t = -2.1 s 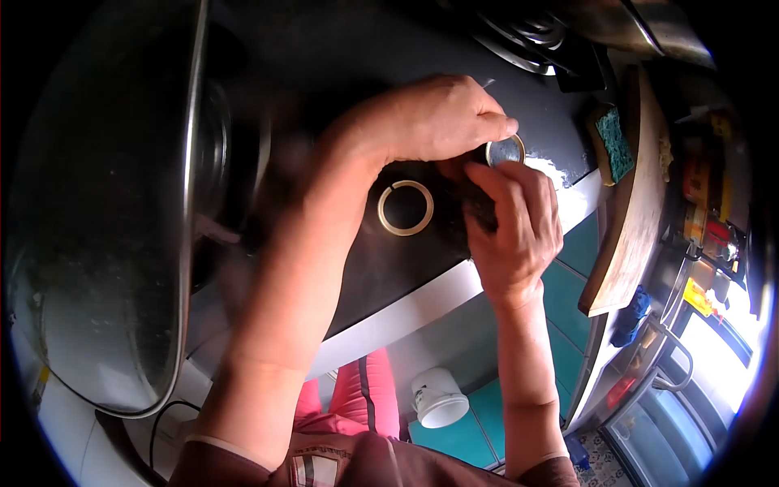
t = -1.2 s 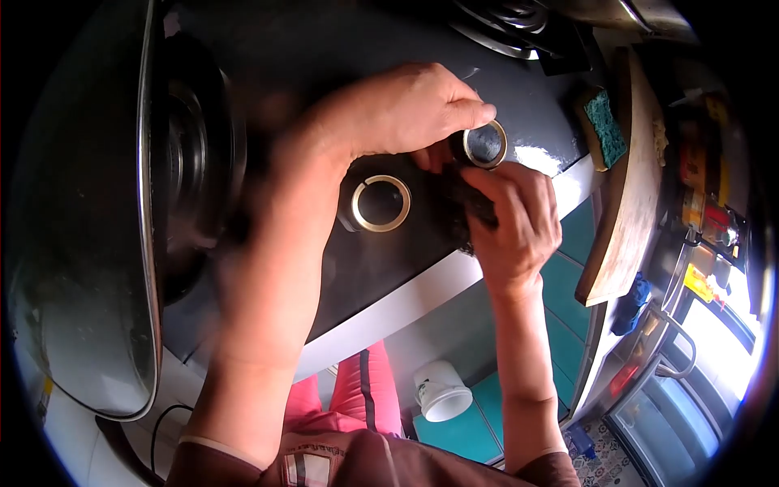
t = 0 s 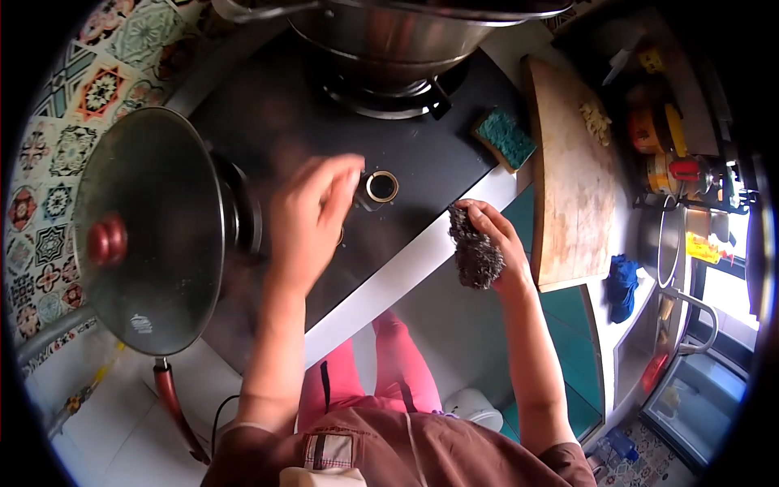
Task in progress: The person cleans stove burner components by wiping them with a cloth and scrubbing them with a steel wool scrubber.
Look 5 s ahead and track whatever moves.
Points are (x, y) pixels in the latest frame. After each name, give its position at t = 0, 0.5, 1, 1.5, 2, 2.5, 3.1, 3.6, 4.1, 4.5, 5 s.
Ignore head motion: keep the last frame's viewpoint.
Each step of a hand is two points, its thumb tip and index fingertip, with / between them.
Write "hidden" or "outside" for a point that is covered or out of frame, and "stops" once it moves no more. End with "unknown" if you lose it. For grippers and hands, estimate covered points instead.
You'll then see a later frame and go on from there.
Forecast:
steel wool scrubber: (476, 250) (439, 181) (415, 163) (403, 163) (400, 171) (395, 181) (392, 186) (384, 197) (394, 187) (401, 170) (418, 173)
left hand: (358, 180)/(362, 170) (392, 193)/(401, 199) (392, 194)/(405, 202) (387, 194)/(397, 200) (395, 197)/(395, 201) (393, 200)/(396, 207) (395, 202)/(398, 211) (395, 205)/(394, 205) (387, 206)/(393, 209) stops
right hand: (471, 210)/(460, 204) (407, 161)/(400, 151) (371, 167)/(369, 170) (357, 173)/(357, 173) (354, 179)/(351, 176) (348, 184)/(346, 185) (346, 193)/(344, 191) (349, 197)/(343, 199) (349, 195)/(343, 195) (359, 180)/(349, 180) (374, 177)/(368, 176)

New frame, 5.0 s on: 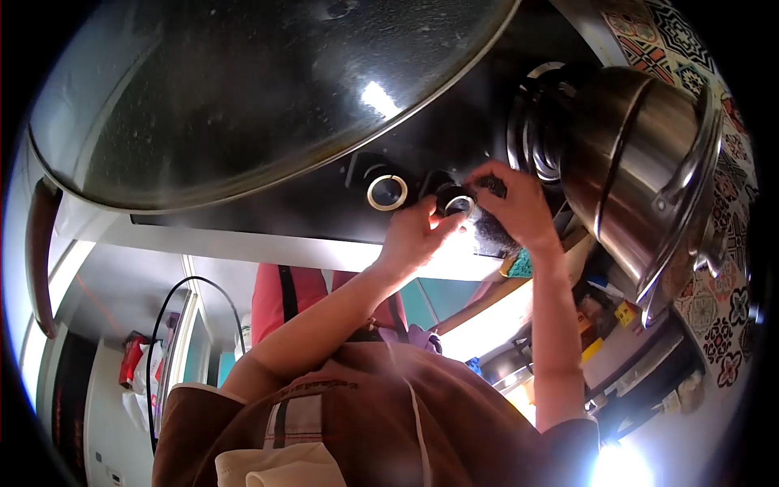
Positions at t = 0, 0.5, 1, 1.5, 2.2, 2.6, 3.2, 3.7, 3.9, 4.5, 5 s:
steel wool scrubber: (491, 222) (496, 276) (480, 318) (435, 379) (460, 381) stops
blue cloth: hidden (475, 364) (475, 364) (475, 364) (475, 364) (468, 378) (492, 390) (491, 338) (495, 335) (505, 358) (499, 369)
blue cloth: hidden hidden (458, 361) (458, 361) (458, 361) (447, 382) (449, 391) (425, 363) (435, 380) (488, 364) (475, 357)
left hand: (461, 219)/(450, 216) (446, 231)/(439, 225) (477, 191)/(505, 177) (472, 207)/(498, 190) (475, 194)/(480, 177) (512, 167)/(497, 158) (476, 372)/(506, 360) (525, 311)/(524, 309) (533, 312)/(525, 327) (540, 365)/(541, 377) (456, 366)/(463, 359)
right hand: (476, 194)/(469, 180) (526, 255)/(501, 228) (516, 313)/(512, 296) (448, 389)/(445, 382) (458, 373)/(472, 376) (462, 394)/(464, 388) (495, 413)/(503, 384) (497, 370)/(489, 354) (496, 407)/(499, 392) (500, 384)/(515, 379) (511, 392)/(509, 343)

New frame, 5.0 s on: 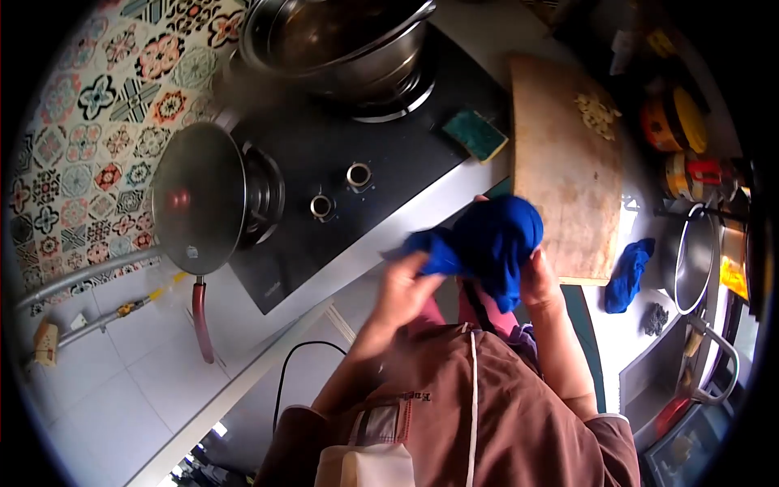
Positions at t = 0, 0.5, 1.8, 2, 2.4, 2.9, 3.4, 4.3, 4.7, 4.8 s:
blue cloth: (487, 241) (382, 172) (401, 182) (387, 178) (393, 204) (395, 184) (409, 185) (378, 229) (353, 230) (355, 233)
left hand: (438, 274)/(435, 262) (341, 183)/(355, 173) (336, 180)/(358, 164) (342, 182)/(357, 166) (343, 176)/(358, 164) (351, 177)/(357, 171) (354, 176)/(356, 172) (347, 226)/(346, 204) (307, 221)/(311, 215) (325, 231)/(319, 217)
right hand: (531, 253)/(492, 211) (368, 181)/(374, 167) (395, 184)/(388, 171) (379, 185)/(369, 178) (390, 219)/(378, 210) (374, 171)/(367, 157) (379, 191)/(383, 182) (383, 227)/(369, 205) (374, 228)/(365, 208) (372, 213)/(364, 213)

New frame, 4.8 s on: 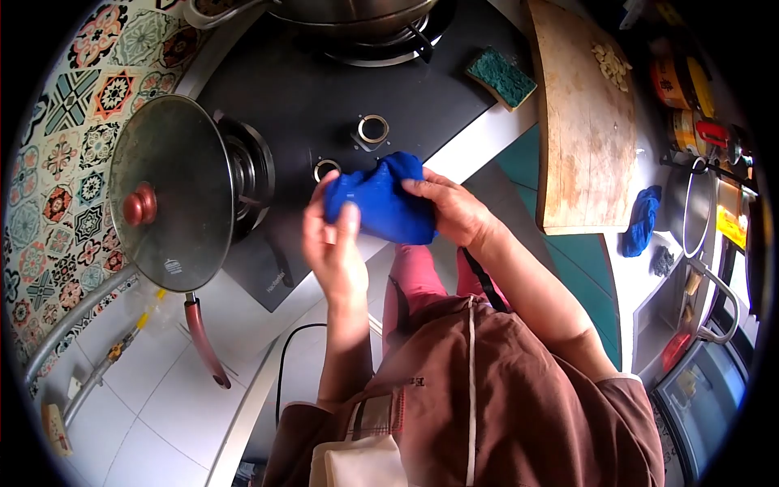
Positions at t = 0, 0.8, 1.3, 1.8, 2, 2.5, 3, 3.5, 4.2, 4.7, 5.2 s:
blue cloth: (381, 201) (359, 166) (364, 180) (395, 187) (405, 187) (425, 186) (403, 192) (459, 148) (304, 164) (319, 207) (371, 218)
left hand: (358, 207)/(342, 188) (345, 125)/(346, 97) (355, 130)/(348, 125) (380, 146)/(360, 149) (384, 152)/(372, 154) (411, 169)/(405, 151) (396, 185)/(376, 159) (454, 132)/(450, 108) (316, 139)/(309, 133) (314, 179)/(306, 165) (397, 184)/(373, 161)
right hand: (409, 175)/(389, 175) (399, 128)/(391, 123) (385, 124)/(382, 122) (383, 123)/(382, 122) (383, 123)/(383, 122) (440, 111)/(431, 113) (495, 189)/(486, 190) (506, 197)/(497, 197) (490, 198)/(481, 199) (496, 196)/(486, 197) (501, 198)/(492, 200)

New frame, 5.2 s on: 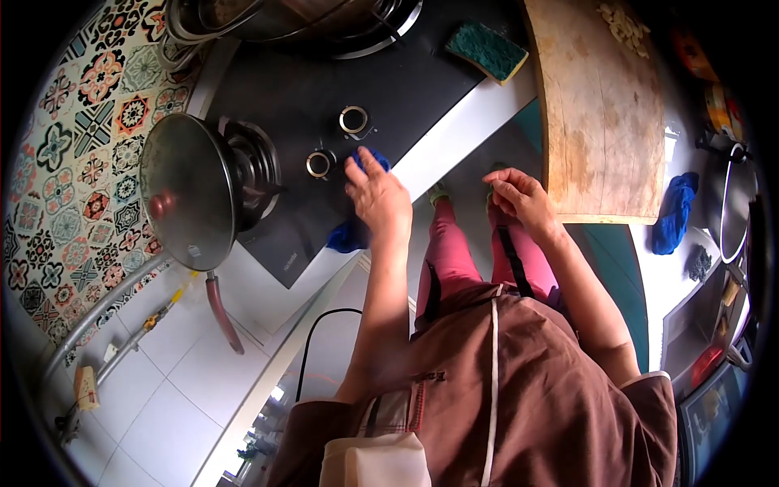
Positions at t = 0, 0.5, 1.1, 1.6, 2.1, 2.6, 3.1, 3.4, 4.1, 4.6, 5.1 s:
steel wool scrubber: (699, 262) (699, 262) (699, 262) (699, 262) (699, 262) (699, 262) (699, 262) (699, 262) (694, 257) (624, 248) (411, 163)
blue cloth: (360, 205) (406, 173) (435, 149) (358, 228) (355, 220) (440, 147) (346, 251) (329, 250) (314, 243) stops
left hand: (386, 171)/(360, 149) (412, 138)/(391, 121) (433, 100)/(424, 74) (353, 203)/(346, 179) (336, 195)/(334, 173) (439, 152)/(442, 125) (341, 246)/(347, 224) (306, 239)/(304, 224) (310, 206)/(292, 191) (371, 134)/(351, 101) (363, 131)/(351, 100)
right hand: (496, 181)/(487, 183) (499, 186)/(489, 187) (501, 195)/(492, 197) (509, 196)/(499, 198) (516, 200)/(504, 200) (524, 208)/(513, 209) (636, 237)/(627, 227) (690, 266)/(694, 259) (702, 258)/(700, 258) (639, 251)/(631, 210) (414, 151)/(412, 130)

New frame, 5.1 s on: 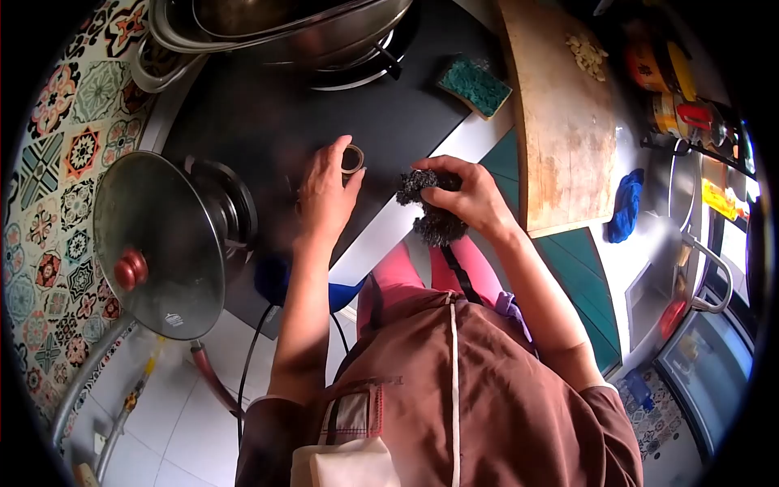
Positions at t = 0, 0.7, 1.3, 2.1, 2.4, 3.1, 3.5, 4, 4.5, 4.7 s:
steel wool scrubber: (431, 207) hidden hidden hidden (402, 127) (443, 190) (416, 170) (383, 145) (362, 144) (356, 145)
left hand: (359, 171)/(348, 138) (360, 170)/(349, 138) (358, 171)/(348, 139) (358, 170)/(347, 140) (360, 171)/(348, 142) (364, 169)/(352, 141) (362, 169)/(345, 138) (333, 242)/(315, 230) (308, 250)/(294, 237) (309, 251)/(294, 238)
right hand: (428, 193)/(419, 171) (396, 163)/(392, 145) (378, 146)/(371, 137) (376, 144)/(372, 140) (395, 123)/(403, 108) (426, 194)/(425, 173) (381, 145)/(375, 137) (373, 141)/(364, 123) (358, 137)/(349, 137) (356, 137)/(346, 137)

